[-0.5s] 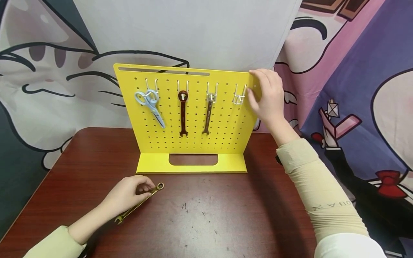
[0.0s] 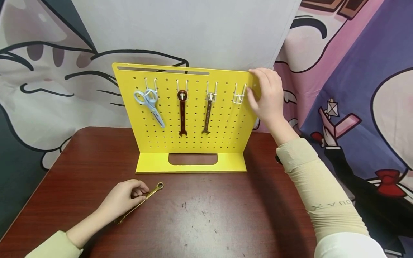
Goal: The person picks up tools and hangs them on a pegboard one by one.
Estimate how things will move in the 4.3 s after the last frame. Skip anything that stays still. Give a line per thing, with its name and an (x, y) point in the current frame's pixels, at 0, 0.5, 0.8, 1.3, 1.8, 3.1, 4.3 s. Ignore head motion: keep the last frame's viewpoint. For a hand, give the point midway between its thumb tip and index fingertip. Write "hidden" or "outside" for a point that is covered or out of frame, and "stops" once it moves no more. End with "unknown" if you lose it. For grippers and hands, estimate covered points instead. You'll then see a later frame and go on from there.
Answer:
gold combination wrench: (139, 204) (140, 203) (140, 202) (140, 202) (142, 201) (178, 177) (227, 132)
left hand: (146, 197) (146, 198) (147, 198) (146, 200) (147, 200) (180, 176) (229, 125)

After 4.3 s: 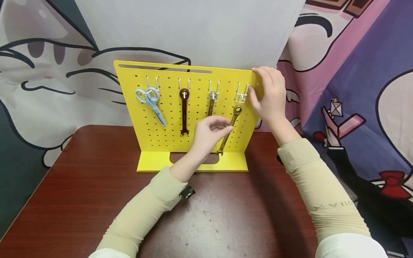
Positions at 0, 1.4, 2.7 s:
gold combination wrench: (229, 131) (235, 118) (236, 113)
left hand: (231, 125) (237, 110) (216, 130)

